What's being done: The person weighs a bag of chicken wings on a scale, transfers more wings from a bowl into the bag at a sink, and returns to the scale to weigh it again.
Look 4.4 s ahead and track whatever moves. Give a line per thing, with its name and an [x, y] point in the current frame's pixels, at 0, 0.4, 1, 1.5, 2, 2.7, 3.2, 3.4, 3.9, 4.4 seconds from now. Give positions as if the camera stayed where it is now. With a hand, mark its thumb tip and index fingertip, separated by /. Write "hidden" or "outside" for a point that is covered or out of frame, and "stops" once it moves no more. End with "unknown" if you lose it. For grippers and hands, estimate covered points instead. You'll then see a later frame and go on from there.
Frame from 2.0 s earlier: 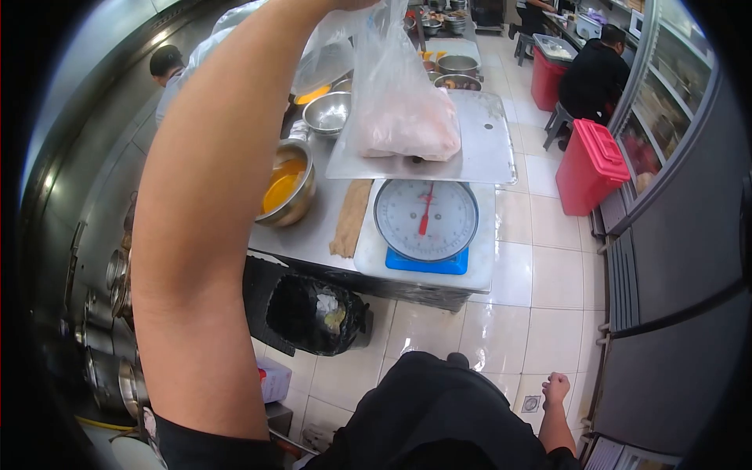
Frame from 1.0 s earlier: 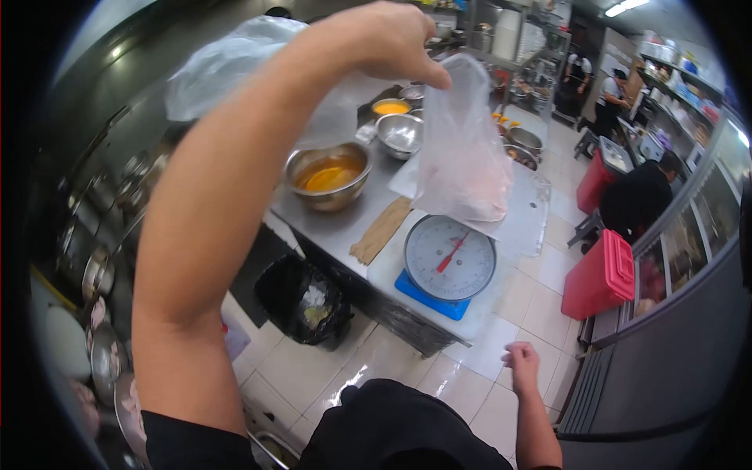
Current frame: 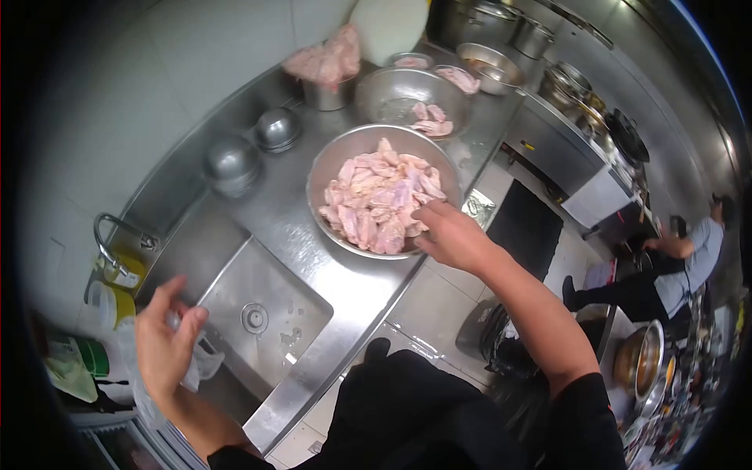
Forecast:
bunch of empty clear plastic bags: [188, 364] [197, 394] [212, 410] [216, 411] [217, 402] [662, 381] [650, 423] [648, 436] [645, 448] [649, 461]
handful of raw chicken wings: hidden hidden [346, 216] [342, 213] [383, 190] hidden [647, 468] [649, 467] hidden hidden
left hand: [201, 312]/[180, 280] [200, 347]/[182, 328] [204, 364]/[187, 348] [204, 364]/[193, 351] [199, 361]/[190, 328] [668, 412]/[677, 392] [667, 447]/[669, 435] [665, 452]/[663, 449] unknown
right hand: [423, 245]/[418, 220] [362, 240]/[342, 227] [352, 221]/[336, 213] [332, 225]/[330, 206] [365, 172]/[363, 175] unknown

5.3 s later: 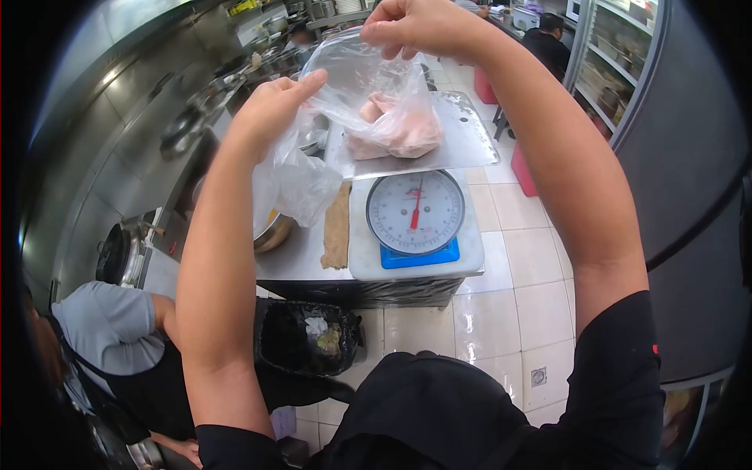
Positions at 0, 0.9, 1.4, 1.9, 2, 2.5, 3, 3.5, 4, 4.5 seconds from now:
bunch of empty clear plastic bags: [291, 182] [174, 330] [348, 370] [357, 426] [366, 441] outside [427, 460] [469, 445] [457, 459] outside
left hand: [320, 75]/[308, 98] [108, 280]/[125, 279] [311, 333]/[314, 335] [369, 366]/[366, 360] [365, 382]/[364, 378] [379, 444]/[383, 443] outside/[400, 463] [405, 451]/[412, 444] [396, 469]/[402, 461] outside
right hand: [366, 32]/[374, 40] [278, 324]/[282, 324] [296, 287]/[299, 290] [266, 328]/[272, 329] [251, 362]/[255, 360] outside outside outside outside outside

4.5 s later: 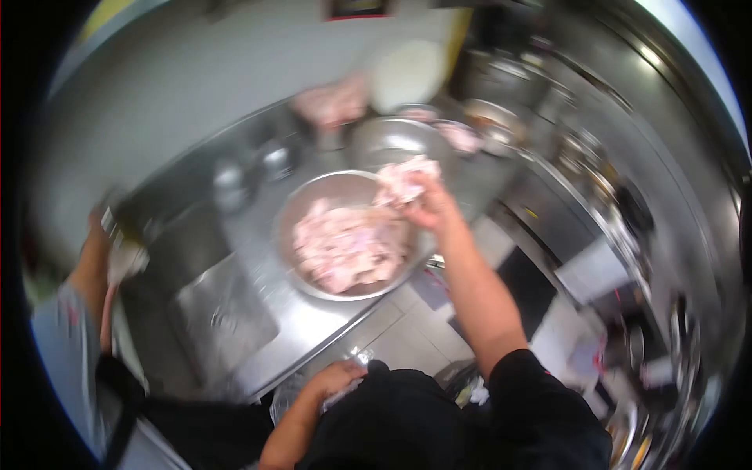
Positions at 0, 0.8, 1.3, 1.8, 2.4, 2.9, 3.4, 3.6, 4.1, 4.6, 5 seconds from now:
bunch of empty clear plastic bags: [294, 394] outside hidden hidden hidden hidden hidden hidden hidden hidden hidden

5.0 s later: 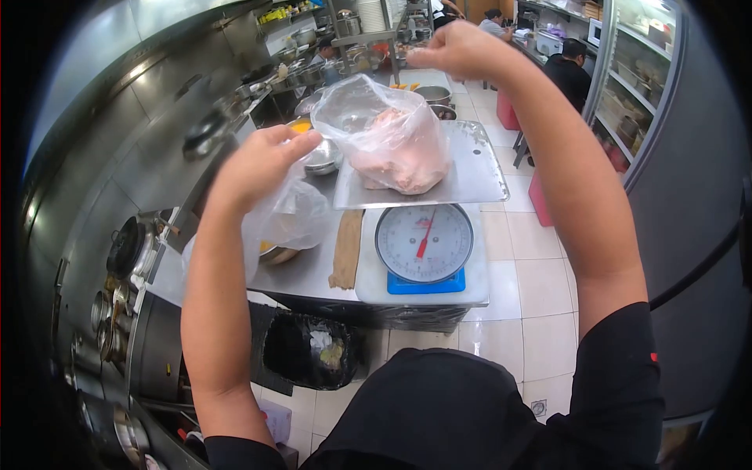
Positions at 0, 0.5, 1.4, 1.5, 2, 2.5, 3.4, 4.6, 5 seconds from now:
bunch of empty clear plastic bags: [282, 217] [251, 327] [338, 387] [347, 404] [395, 454] outside outside [293, 239] [329, 189]
handful of raw chicken wings: hidden hidden hidden hidden hidden hidden outside [333, 56] [355, 107]
left hand: [316, 137]/[305, 149] [253, 254]/[257, 253] [397, 336]/[384, 334] [396, 350]/[385, 350] [361, 434]/[370, 436] outside outside [289, 153]/[294, 172] [323, 121]/[325, 129]
right hand: [409, 62]/[437, 64] [347, 47]/[375, 45] [399, 77]/[399, 71] [354, 120]/[362, 107] [214, 469]/[201, 455] outside unknown

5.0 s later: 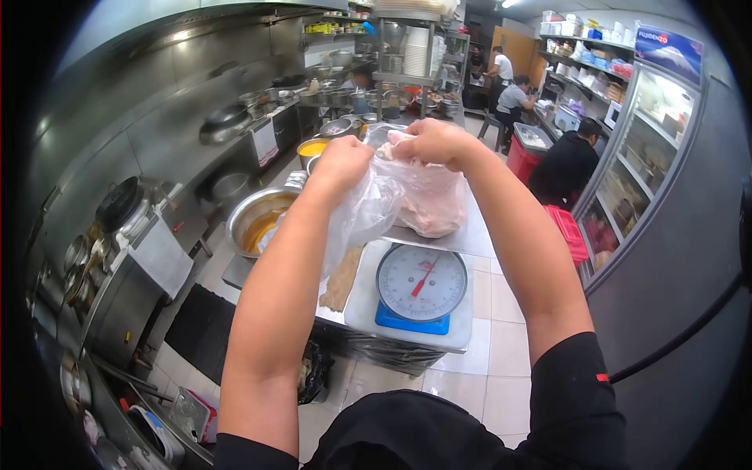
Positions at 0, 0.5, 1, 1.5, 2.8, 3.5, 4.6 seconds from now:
bunch of empty clear plastic bags: [358, 214] [354, 206] [341, 207] [344, 207] [351, 213] stops
left hand: [371, 152]/[368, 159] [373, 148]/[370, 156] [377, 137]/[359, 154] [374, 153]/[371, 160] [378, 157]/[373, 165] [391, 148]/[371, 158] [377, 155]/[371, 165]
right hand: [394, 152]/[401, 146] [408, 160]/[422, 152] [408, 145]/[418, 141] [420, 164]/[410, 154] [441, 178]/[444, 167] [442, 172]/[446, 157] [436, 181]/[436, 177]

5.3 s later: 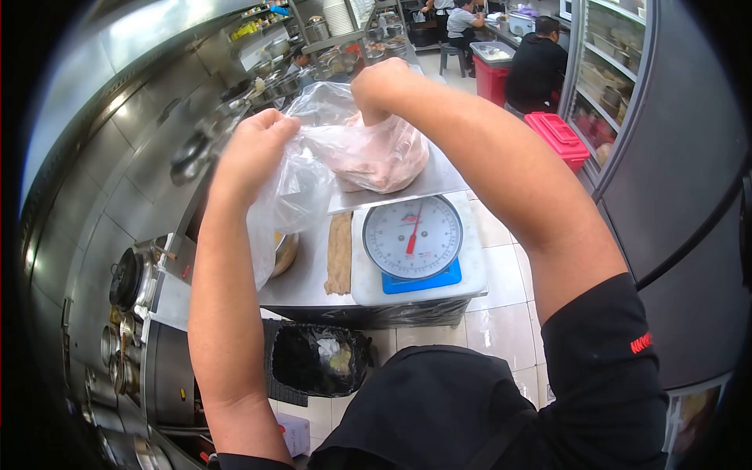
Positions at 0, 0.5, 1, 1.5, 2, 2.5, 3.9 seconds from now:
bunch of empty clear plastic bags: [290, 197] [297, 204] [297, 206] [296, 207] [285, 215] hidden [259, 307]
single raw chicken wing: hidden hidden hidden hidden [335, 109] [343, 114] [442, 68]
left hand: [295, 125]/[295, 136] [309, 115]/[304, 136] [306, 123]/[302, 142] [301, 122]/[297, 136] [289, 134]/[287, 146] unknown
right hand: [384, 118]/[372, 107] [382, 131]/[373, 116] [385, 116]/[378, 105] [380, 129]/[372, 126] [355, 114]/[354, 108] [361, 124]/[358, 123] [447, 89]/[444, 76]

